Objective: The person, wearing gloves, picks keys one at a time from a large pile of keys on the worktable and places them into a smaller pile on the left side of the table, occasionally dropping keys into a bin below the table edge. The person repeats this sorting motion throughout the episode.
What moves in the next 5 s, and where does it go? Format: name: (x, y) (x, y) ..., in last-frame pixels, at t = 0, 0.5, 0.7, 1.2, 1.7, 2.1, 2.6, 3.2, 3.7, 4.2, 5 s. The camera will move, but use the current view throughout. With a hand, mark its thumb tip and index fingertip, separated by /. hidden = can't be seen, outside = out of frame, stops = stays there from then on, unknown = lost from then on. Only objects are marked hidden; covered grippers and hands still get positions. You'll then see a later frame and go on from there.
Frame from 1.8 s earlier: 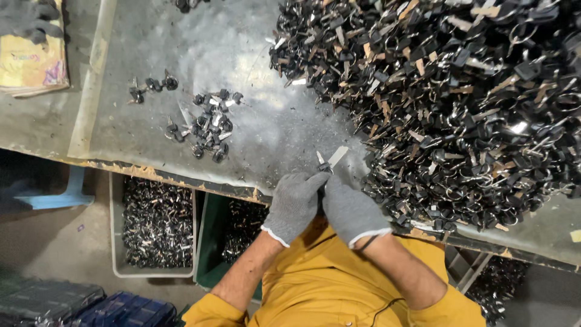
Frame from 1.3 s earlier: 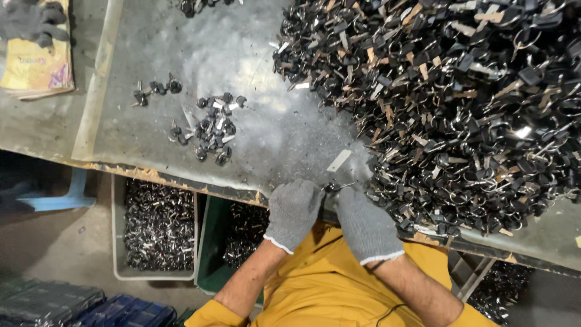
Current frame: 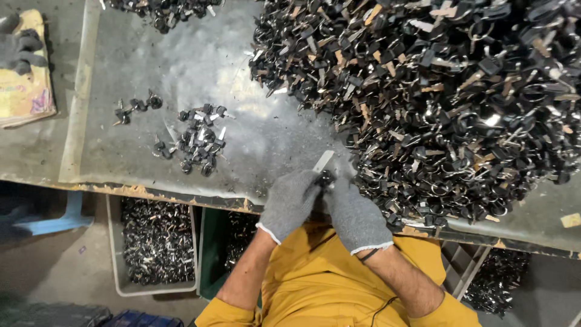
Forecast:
black-headed keys on a ring: (324, 177) (321, 178) (321, 175) (312, 174) (313, 172) (315, 175) (320, 186) (312, 179) (320, 181) (314, 176) (317, 185)
left hand: (320, 185)/(323, 169) (309, 191)/(312, 185) (309, 188)/(314, 179) (308, 188)/(312, 182) (307, 188)/(310, 172) (307, 194)/(312, 180) (311, 198)/(307, 198) (302, 188)/(299, 182) (305, 190)/(302, 177) (301, 191)/(309, 172) (309, 197)/(307, 194)
right hand: (331, 200)/(345, 182) (325, 191)/(335, 191) (327, 194)/(329, 190) (327, 191)/(338, 189) (330, 194)/(339, 183) (316, 199)/(327, 191) (332, 200)/(338, 197) (321, 211)/(332, 199) (323, 201)/(336, 187) (327, 203)/(325, 197) (329, 208)/(332, 204)

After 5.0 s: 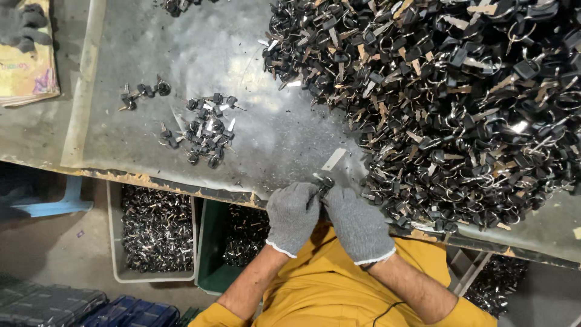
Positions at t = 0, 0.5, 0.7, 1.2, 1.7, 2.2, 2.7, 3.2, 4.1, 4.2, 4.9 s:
black-headed keys on a ring: (325, 183) (327, 182) (274, 159) (237, 142) stops
black-headed keys on a ring: hidden hidden hidden hidden hidden (358, 154) (329, 169) (325, 176) stops
black-headed keys on a ring: hidden hidden hidden (358, 153) (348, 149) (355, 140) (362, 130) stops
left hand: (316, 194)/(314, 191) (319, 193)/(315, 195) (305, 175)/(296, 183) (342, 162)/(343, 158) (346, 158)/(333, 145) (354, 161)/(357, 152) (329, 183)/(315, 173) (313, 188)/(313, 179) (316, 190)/(309, 187) (310, 189)/(310, 188) (314, 196)/(312, 198)
right hand: (336, 206)/(339, 202) (335, 197)/(346, 192) (329, 201)/(342, 193) (338, 210)/(347, 173) (333, 205)/(342, 199) (329, 209)/(341, 202) (330, 207)/(344, 197) (328, 195)/(337, 192) (335, 198)/(346, 195) (335, 201)/(350, 198) (326, 200)/(338, 198)

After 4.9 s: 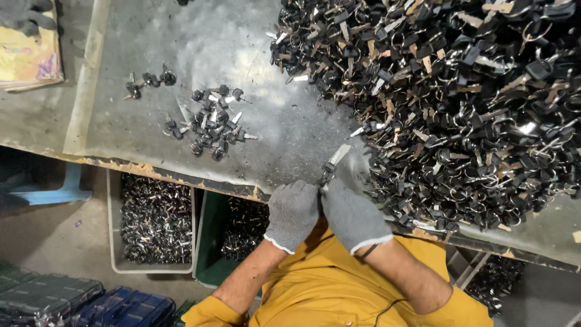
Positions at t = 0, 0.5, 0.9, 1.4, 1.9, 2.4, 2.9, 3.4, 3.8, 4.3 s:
left hand: (316, 192)/(315, 194) (331, 171)/(335, 162) (320, 180)/(321, 169) (318, 175)/(319, 172) (317, 176)/(321, 171) (310, 179)/(316, 160) (322, 170)/(325, 157) (324, 182)/(318, 178) (321, 185)/(316, 183) (317, 191)/(328, 177)
right hand: (328, 197)/(340, 196) (314, 210)/(324, 200) (327, 193)/(342, 188) (339, 186)/(343, 184) (335, 182)/(340, 178) (326, 187)/(340, 178) (334, 192)/(350, 173) (336, 201)/(349, 194) (336, 203)/(350, 196) (336, 198)/(341, 191)

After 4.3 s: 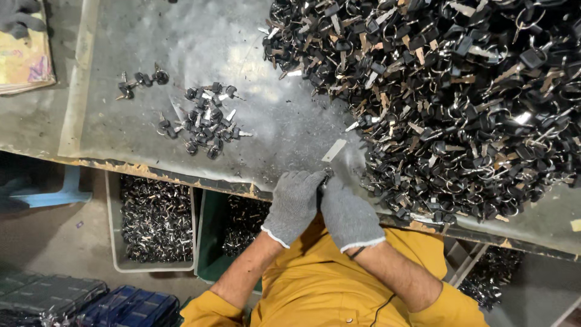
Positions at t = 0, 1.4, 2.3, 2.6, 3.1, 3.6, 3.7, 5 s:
small heap of black-headed keys: (202, 121) (172, 88) stops
black-headed keys on a ring: (363, 122) (363, 122) (329, 160) (328, 157) (331, 160) (334, 165) (332, 166) (321, 170)
left hand: (314, 187)/(325, 172) (243, 90)/(227, 74) (318, 176)/(318, 152) (317, 175)/(322, 168) (320, 171)/(324, 165) (318, 174)/(323, 160) (314, 175)/(320, 156) (310, 184)/(312, 170)
right hand: (334, 193)/(339, 186) (324, 192)/(334, 189) (333, 190)/(346, 181) (337, 181)/(345, 177) (339, 185)/(347, 180) (335, 180)/(344, 181) (338, 182)/(349, 168) (330, 203)/(339, 175)

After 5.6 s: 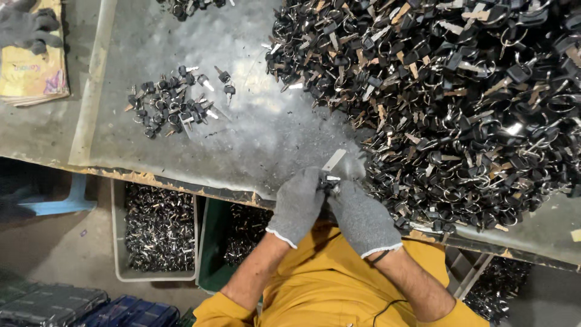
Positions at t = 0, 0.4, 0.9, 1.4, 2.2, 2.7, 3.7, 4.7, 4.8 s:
black-headed keys on a ring: (328, 182) (325, 184) (220, 147) (168, 136) stops
black-headed keys on a ring: hidden hidden hidden (338, 158) (346, 172) (325, 174) (328, 179) (326, 175) (328, 174)
left hand: (321, 189)/(318, 173) (314, 196)/(314, 190) (320, 156)/(311, 140) (328, 162)/(324, 160) (348, 177)/(347, 168) (314, 188)/(318, 182) (321, 188)/(321, 178) (315, 188)/(327, 180) (315, 194)/(327, 178)

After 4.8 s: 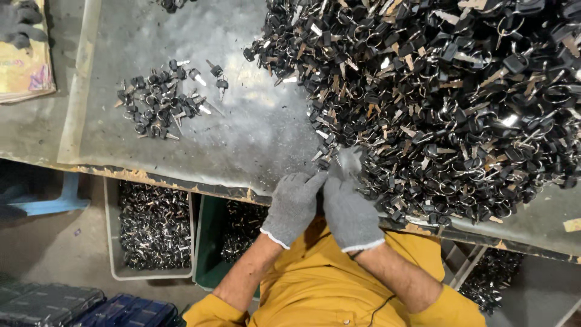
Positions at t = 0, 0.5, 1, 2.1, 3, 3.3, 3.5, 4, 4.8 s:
black-headed keys on a ring: (323, 169) (325, 179) (324, 180) (197, 156) stops
black-headed keys on a ring: hidden hidden hidden (325, 166) (325, 167) (325, 174) (327, 172) (331, 184) hidden
left hand: (310, 189)/(323, 173) (315, 188)/(308, 188) (315, 188)/(305, 192) (312, 179)/(316, 172) (306, 183)/(318, 169) (312, 186)/(308, 183) (312, 186)/(309, 188) (329, 177)/(336, 165) (281, 152)/(280, 142)
right hand: (336, 193)/(341, 189) (330, 201)/(339, 195) (328, 193)/(337, 191) (330, 186)/(336, 182) (319, 193)/(331, 188) (329, 195)/(338, 188) (332, 193)/(339, 187) (315, 214)/(324, 206) (322, 192)/(335, 187)

